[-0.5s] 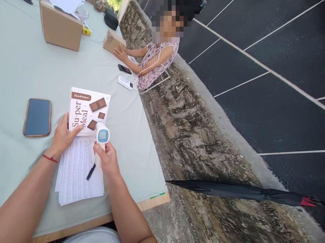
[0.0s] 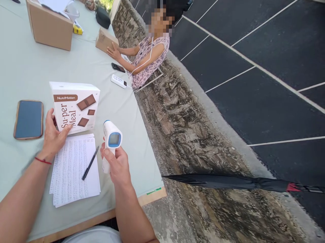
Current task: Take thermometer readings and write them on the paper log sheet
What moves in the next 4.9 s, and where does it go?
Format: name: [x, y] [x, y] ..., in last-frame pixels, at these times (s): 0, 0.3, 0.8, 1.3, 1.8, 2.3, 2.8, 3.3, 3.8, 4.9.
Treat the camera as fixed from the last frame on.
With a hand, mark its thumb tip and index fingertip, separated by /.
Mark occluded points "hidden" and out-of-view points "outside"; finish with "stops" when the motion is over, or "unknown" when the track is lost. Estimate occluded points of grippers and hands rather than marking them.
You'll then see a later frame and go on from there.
white and blue infrared thermometer: [110, 142] [116, 136] [122, 140] stops
black pen: [90, 163] [90, 163] [90, 163] [105, 141] [105, 147] stops
right hand: [102, 149]/[101, 145] [110, 142]/[115, 137] [107, 147]/[105, 142] [102, 150]/[102, 151] [94, 144]/[95, 145] stops

